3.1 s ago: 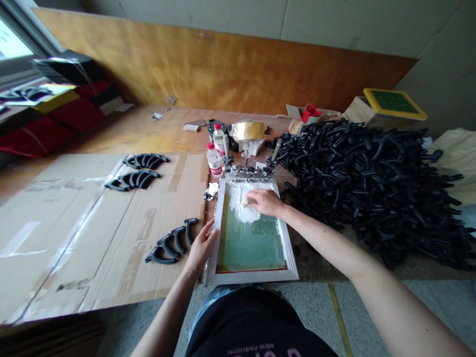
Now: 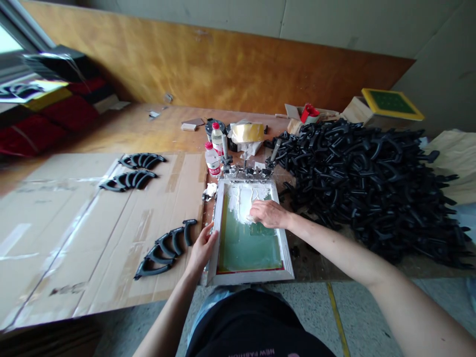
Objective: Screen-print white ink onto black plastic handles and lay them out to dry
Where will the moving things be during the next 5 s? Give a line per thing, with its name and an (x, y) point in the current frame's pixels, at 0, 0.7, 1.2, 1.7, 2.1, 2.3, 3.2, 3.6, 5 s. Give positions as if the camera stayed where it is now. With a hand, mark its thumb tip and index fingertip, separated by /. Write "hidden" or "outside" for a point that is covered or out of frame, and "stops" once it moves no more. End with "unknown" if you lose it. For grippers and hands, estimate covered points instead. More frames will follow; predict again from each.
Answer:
hinged screen-printing frame: (250, 230) (250, 229) (265, 173) stops
small wooden squeegee: (251, 213) (252, 175) (251, 163) stops
nested row of black handles: (161, 254) (161, 254) (161, 254) (161, 254) (151, 263) (142, 258) (125, 251) (126, 249) (124, 204)
black plastic handle: hidden hidden (252, 209) (173, 273) (149, 282) (132, 277) (109, 269) (113, 267) hidden
left hand: (219, 232)/(216, 224) (210, 221)/(212, 216) (211, 197)/(217, 193) (167, 270)/(189, 273) (148, 281)/(163, 288) (137, 275)/(149, 282) (144, 258)/(146, 251) (157, 255)/(150, 249) unknown
right hand: (254, 215)/(253, 218) (256, 176)/(256, 160) (260, 214)/(258, 211) (196, 255)/(194, 251) (171, 252)/(175, 249) (163, 256)/(164, 249) (145, 252)/(150, 254) (153, 252)/(149, 251) (282, 218)/(279, 212)

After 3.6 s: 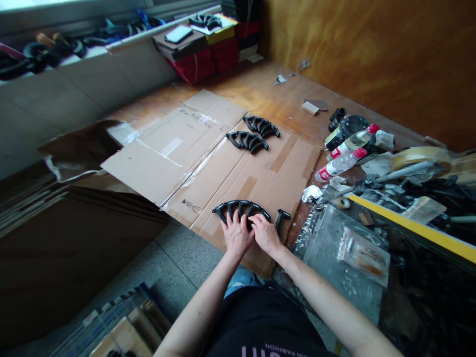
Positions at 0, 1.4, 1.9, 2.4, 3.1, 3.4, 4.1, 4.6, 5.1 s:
hinged screen-printing frame: (409, 228) (409, 228) (409, 228) (409, 228) (388, 228) (350, 263) (325, 256) (328, 262) (392, 232)
small wooden squeegee: (424, 210) (424, 210) (424, 210) (424, 210) (424, 210) (424, 210) (418, 288) (475, 299) outside
nested row of black handles: (241, 210) (252, 169) stops
black plastic handle: hidden hidden outside (472, 328) (425, 290) hidden hidden hidden (408, 308)
right hand: (253, 224)/(248, 219) (409, 297)/(404, 284) (409, 308)/(416, 305) (446, 303)/(444, 294) (351, 258)/(356, 241) (446, 273)/(437, 259) (382, 270)/(377, 270) (384, 258)/(384, 249) (409, 261)/(409, 255)

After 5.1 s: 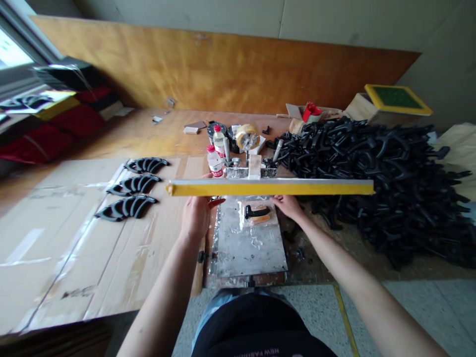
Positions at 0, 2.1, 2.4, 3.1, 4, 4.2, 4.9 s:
hinged screen-printing frame: (260, 185) (261, 202) (260, 221) (253, 231) (257, 233) (261, 193) (255, 184)
small wooden squeegee: (254, 165) (254, 165) (254, 165) (253, 199) (255, 180) (257, 168) (257, 168)
black plastic handle: hidden hidden hidden hidden hidden (256, 214) (173, 251)
left hand: (205, 186)/(211, 180) (200, 193)/(212, 189) (205, 208)/(215, 208) (222, 231)/(220, 224) (213, 223)/(217, 218) (203, 189)/(211, 186) (177, 248)/(183, 262)
right hand: (274, 198)/(274, 193) (251, 220)/(248, 212) (291, 191)/(288, 184) (260, 203)/(257, 203) (261, 179)/(259, 164) (280, 191)/(279, 186) (294, 229)/(287, 231)

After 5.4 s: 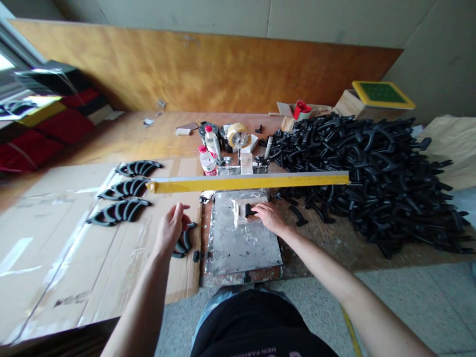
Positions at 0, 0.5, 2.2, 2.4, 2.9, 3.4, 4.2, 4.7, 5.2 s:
hinged screen-printing frame: (248, 180) (250, 225) (251, 178) (251, 182) (251, 182) (251, 182) (249, 220) (248, 230) (247, 229)
small wooden squeegee: (246, 163) (246, 163) (246, 163) (246, 163) (246, 163) (246, 163) (246, 163) (241, 189) (239, 205)
black plastic handle: (253, 210) hidden (250, 209) (248, 208) (154, 263) (155, 257) stops
left hand: (182, 208)/(188, 214) (201, 214)/(209, 212) (195, 185)/(201, 180) (228, 215)/(233, 216) (163, 260)/(176, 267) unknown
right hand: (257, 214)/(253, 212) (276, 193)/(272, 187) (267, 199)/(266, 194) (253, 216)/(252, 214) (297, 213)/(289, 214) (273, 207)/(268, 205) (273, 190)/(269, 190) (245, 193)/(244, 191) (251, 211)/(247, 213)

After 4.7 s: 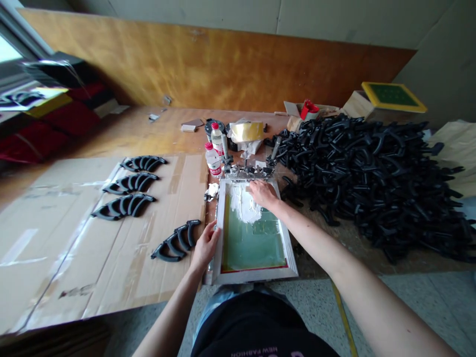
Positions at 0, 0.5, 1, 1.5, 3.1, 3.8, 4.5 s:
hinged screen-printing frame: (253, 230) (252, 229) (256, 228) (255, 183) (256, 217) (251, 229) (254, 229)
small wooden squeegee: (252, 189) (251, 206) (251, 175) (253, 167) (253, 167) (250, 212) (252, 175)
black plastic handle: hidden hidden hidden (253, 207) (154, 266) stops
left hand: (220, 229)/(218, 221) (220, 228)/(218, 221) (211, 218)/(215, 213) (231, 208)/(238, 211) (200, 206)/(215, 206) (219, 229)/(219, 223) (211, 221)/(214, 215)
right hand: (250, 193)/(249, 191) (256, 210)/(253, 213) (261, 174)/(259, 161) (257, 216)/(257, 213) (282, 195)/(277, 195) (257, 211)/(254, 213) (255, 176)/(252, 162)

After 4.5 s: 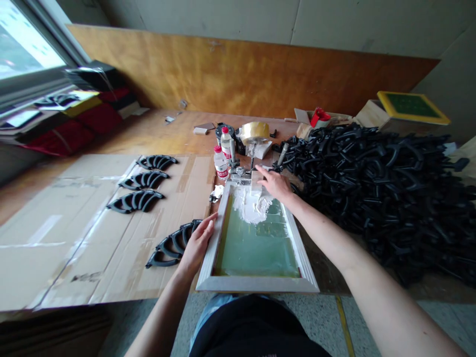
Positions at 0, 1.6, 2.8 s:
hinged screen-printing frame: (255, 234) (265, 179) (265, 179)
small wooden squeegee: (257, 180) (250, 166) (250, 166)
black plastic handle: (187, 233) (163, 240) (161, 239)
black plastic handle: (177, 241) (147, 250) (144, 245)
black plastic handle: (168, 250) (136, 260) (132, 252)
black plastic handle: (158, 261) (128, 267) (121, 259)
left hand: (214, 222)/(217, 217) (138, 269)/(147, 274) (167, 253)/(157, 247)
right hand: (260, 181)/(258, 167) (167, 251)/(170, 243) (169, 248)/(171, 241)

